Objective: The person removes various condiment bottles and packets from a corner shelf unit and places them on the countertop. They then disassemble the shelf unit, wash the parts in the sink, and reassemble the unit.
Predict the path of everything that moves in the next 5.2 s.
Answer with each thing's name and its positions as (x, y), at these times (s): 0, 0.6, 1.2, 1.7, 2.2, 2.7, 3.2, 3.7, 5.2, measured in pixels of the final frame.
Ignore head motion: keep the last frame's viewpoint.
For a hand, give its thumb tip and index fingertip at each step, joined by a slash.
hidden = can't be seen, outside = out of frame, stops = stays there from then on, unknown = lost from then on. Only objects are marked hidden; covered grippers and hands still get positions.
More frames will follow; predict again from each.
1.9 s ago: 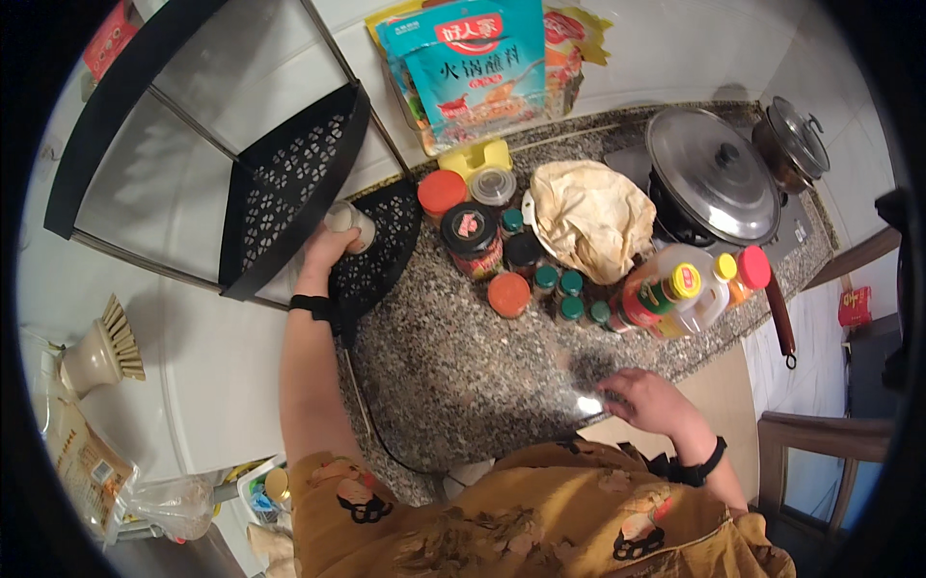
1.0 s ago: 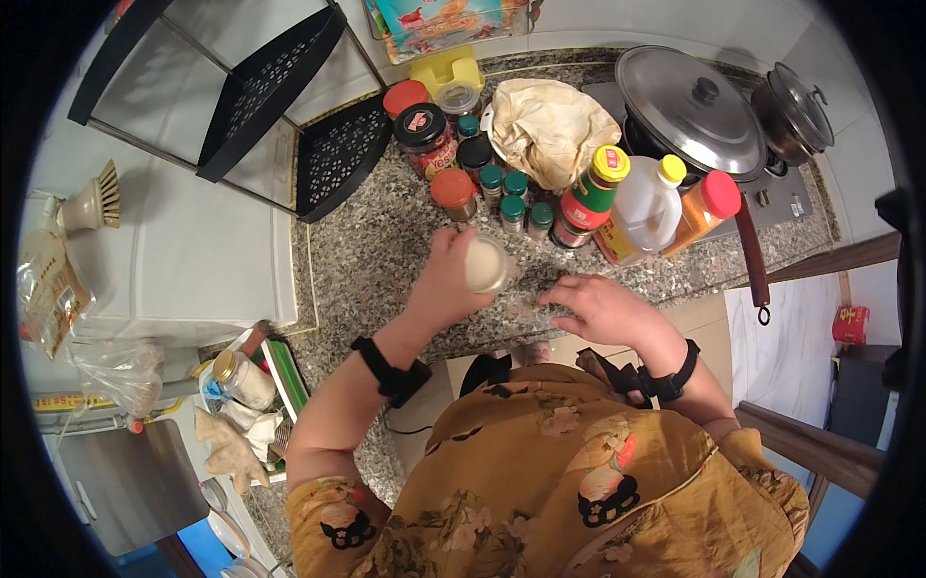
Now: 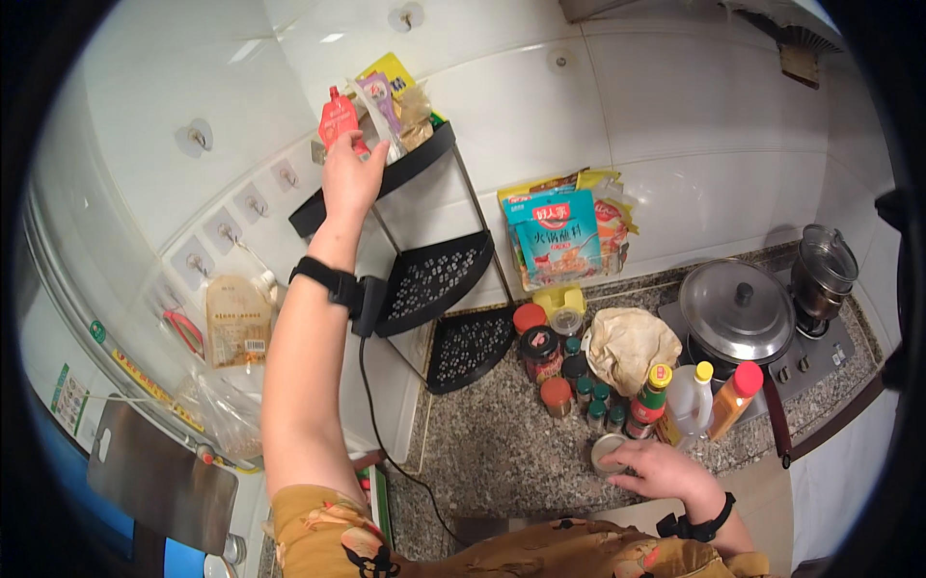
white spouted pouch: (370, 116) (334, 110) (345, 368) (312, 494) (287, 476) stops
clear bag of tan seasoning: (414, 118) (414, 118) (414, 118) (414, 118) (414, 118) (414, 118) (412, 106) (363, 323) hidden
left hand: (383, 143)/(358, 135) (327, 124)/(337, 121) (323, 389)/(332, 385) (298, 516)/(300, 516) (300, 517)/(292, 519) (387, 161)/(369, 145) (412, 113)/(401, 113) (330, 300)/(350, 295) (411, 133)/(398, 107)
right hand: (611, 483)/(606, 462) (641, 493)/(641, 474) (615, 487)/(605, 472) (607, 486)/(595, 472) (609, 489)/(600, 474) (614, 483)/(609, 466) (637, 493)/(641, 476) (625, 493)/(620, 477) (620, 495)/(621, 479)

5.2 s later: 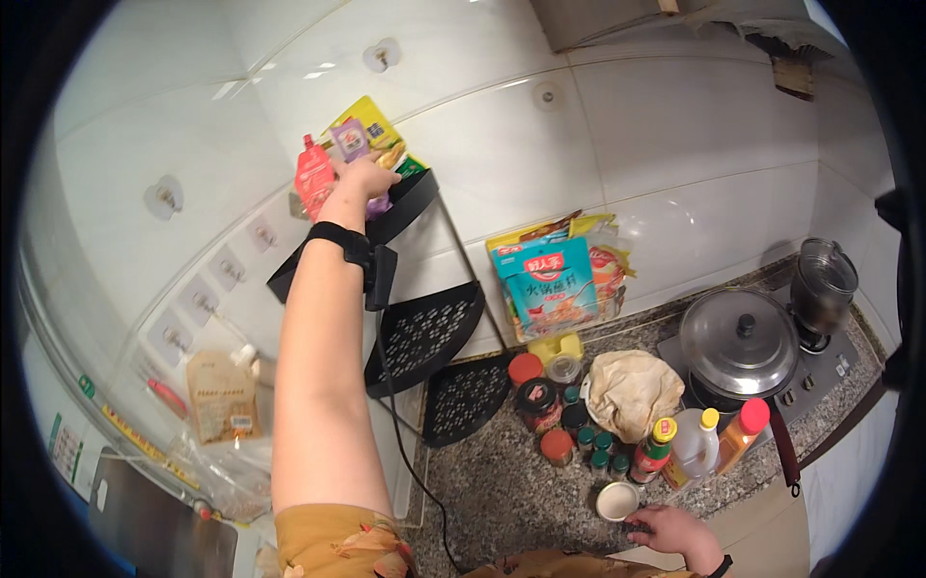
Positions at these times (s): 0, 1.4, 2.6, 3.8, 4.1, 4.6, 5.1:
white and purple packet: (353, 147) (306, 156) (318, 566) hidden hidden hidden hidden
red spouted sauce pouch: (314, 176) (233, 107) hidden (284, 577) stops
yellow bouillon pouch: (376, 133) (376, 133) (376, 133) (376, 133) (366, 137) (391, 163) (341, 149)
left hand: (396, 181)/(382, 152) (273, 165)/(275, 148) outside/(301, 577) (401, 277)/(370, 233) (396, 162)/(368, 134) (368, 154)/(372, 145) (291, 120)/(286, 120)
right hand: (627, 539)/(628, 523) (627, 543)/(626, 525) (593, 557)/(582, 545) (598, 541)/(587, 525) (622, 538)/(621, 521) (615, 544)/(617, 526) (621, 547)/(621, 529)

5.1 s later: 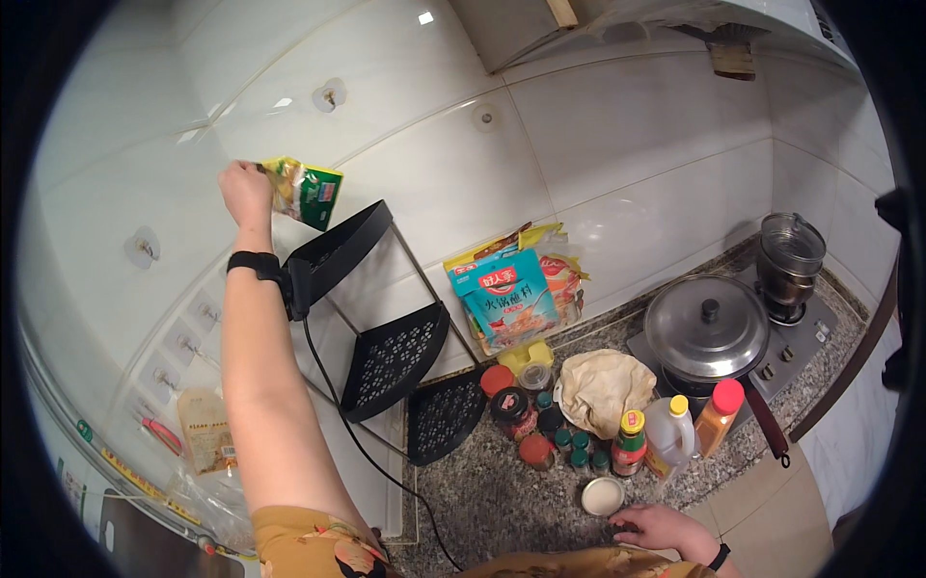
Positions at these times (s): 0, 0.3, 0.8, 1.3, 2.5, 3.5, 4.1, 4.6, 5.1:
yellow bouillon pouch: (299, 191) (314, 212) (380, 521) (421, 571) (321, 575) (338, 567) stops
left hand: (251, 167)/(247, 167) (251, 165)/(259, 157) (308, 488)/(311, 478) outside/(397, 561) outside outside outside outside outside
right hand: (614, 539)/(611, 523) (608, 546)/(601, 530) (511, 528)/(489, 481) (474, 560)/(458, 545) outside/(354, 555) (403, 385)/(421, 389) (394, 379)/(394, 377) (410, 373)/(411, 373) (418, 358)/(410, 361)

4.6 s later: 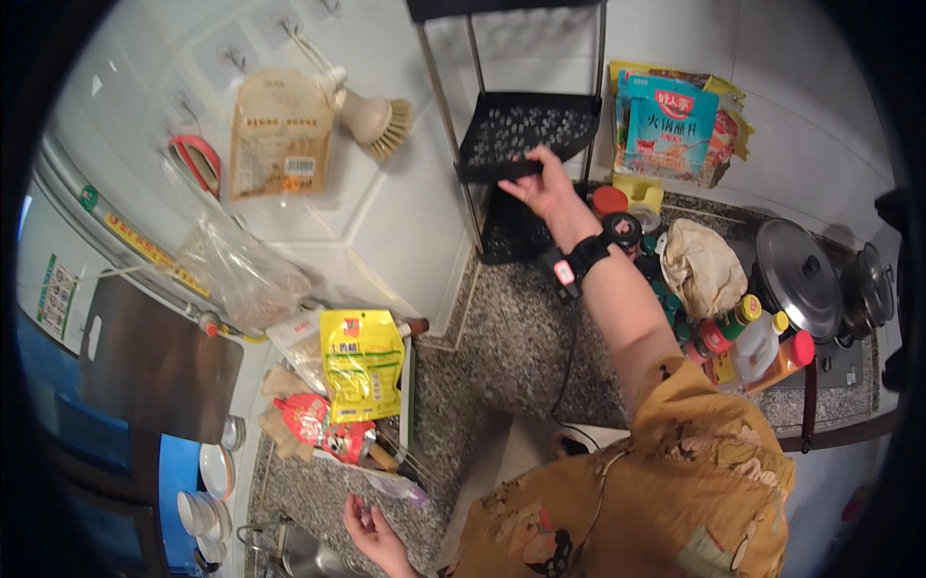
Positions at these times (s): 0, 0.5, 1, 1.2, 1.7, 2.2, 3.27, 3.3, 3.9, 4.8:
black three-tier corner shelf: (528, 134) (539, 124) (544, 145) (548, 161) (554, 211) (565, 284) hidden hidden hidden outside
left hand: (376, 511)/(351, 499) (379, 507)/(356, 492) (380, 526)/(357, 512) (383, 542)/(360, 527) (390, 566)/(367, 556) outside outside outside unknown
right hand: (527, 153)/(524, 153) (559, 134)/(541, 137) (575, 162)/(548, 162) (581, 186)/(553, 183) (599, 248)/(568, 245) (640, 329)/(591, 329) unknown

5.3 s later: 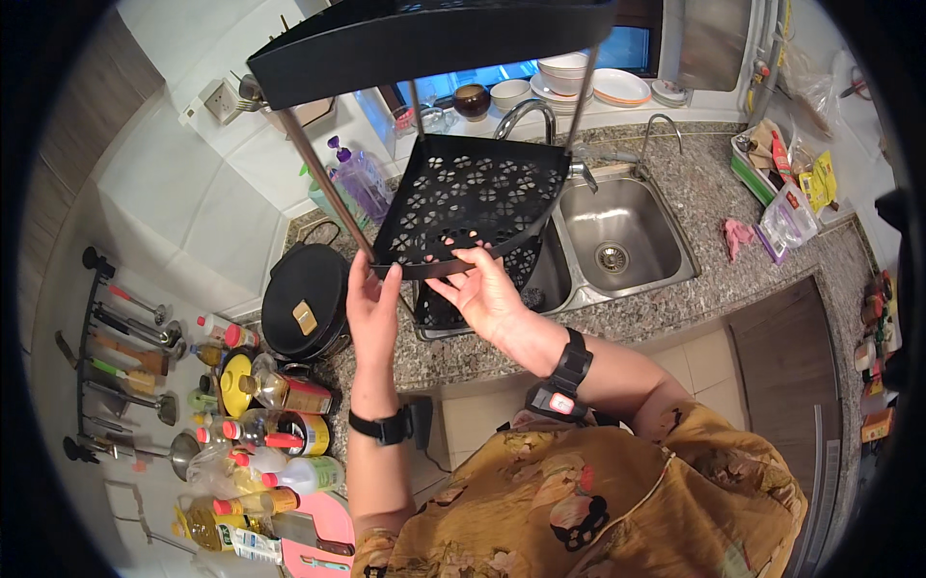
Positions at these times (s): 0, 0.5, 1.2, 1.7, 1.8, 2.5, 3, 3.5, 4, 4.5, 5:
black three-tier corner shelf: (470, 202) (505, 221) (494, 208) (478, 229) (466, 187) (488, 210) (714, 147) (739, 155) (744, 155) (774, 144) (792, 131)
pink cleaning cloth: (739, 236) (739, 236) (739, 236) (739, 236) (739, 236) (744, 234) (758, 246) (757, 247) (767, 245) (790, 242) (790, 242)
left hand: (395, 271)/(368, 245) (415, 261)/(408, 247) (393, 235)/(397, 232) (335, 259)/(333, 244) (328, 238)/(328, 227) (328, 212)/(326, 211) (629, 111)/(622, 120) (671, 102)/(668, 101) (682, 115)/(680, 113) (720, 74)/(690, 56) (727, 32)/(729, 44)
right hand: (459, 250)/(462, 241) (484, 277)/(469, 271) (482, 313)/(468, 322) (640, 266)/(643, 250) (633, 261)/(641, 240) (716, 260)/(713, 231) (752, 270)/(760, 260) (756, 266)/(758, 257) (767, 266)/(768, 260) (832, 196)/(827, 183) (747, 8)/(763, 16)

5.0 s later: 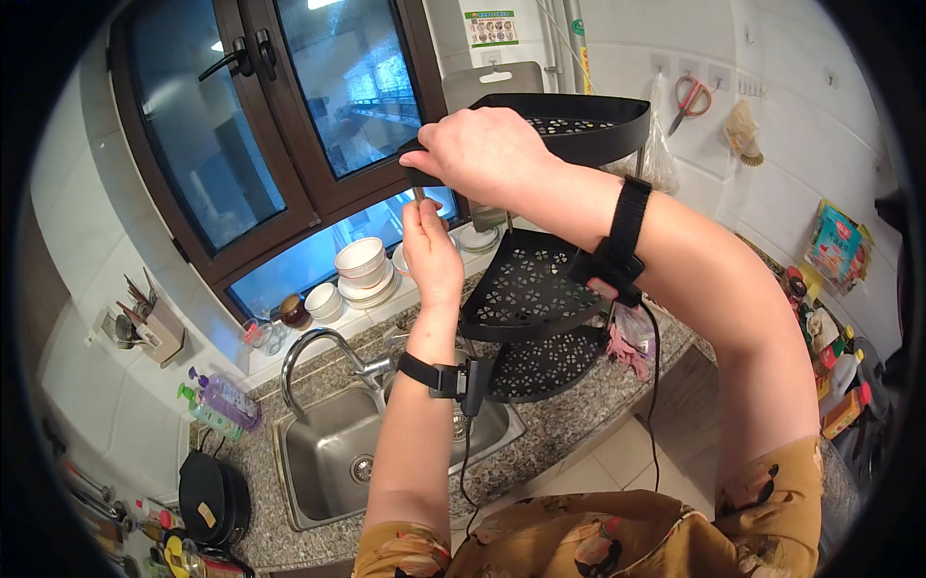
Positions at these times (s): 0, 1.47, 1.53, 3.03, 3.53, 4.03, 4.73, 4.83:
black three-tier corner shelf: (532, 282) (519, 273) (519, 274) (513, 305) (519, 305) (520, 300) (527, 290) (535, 288)
left hand: (426, 201)/(440, 210) (381, 324)/(399, 320) (379, 316)/(398, 315) (447, 204)/(448, 204) (452, 206)/(455, 204) (454, 203)/(457, 203) (417, 198)/(431, 211) (405, 192)/(418, 203)
right hand: (408, 172)/(450, 154) (652, 113)/(642, 93) (644, 123)/(640, 93) (401, 176)/(450, 167) (403, 171)/(453, 166) (407, 166)/(452, 166) (529, 87)/(535, 75) (576, 129)/(573, 97)

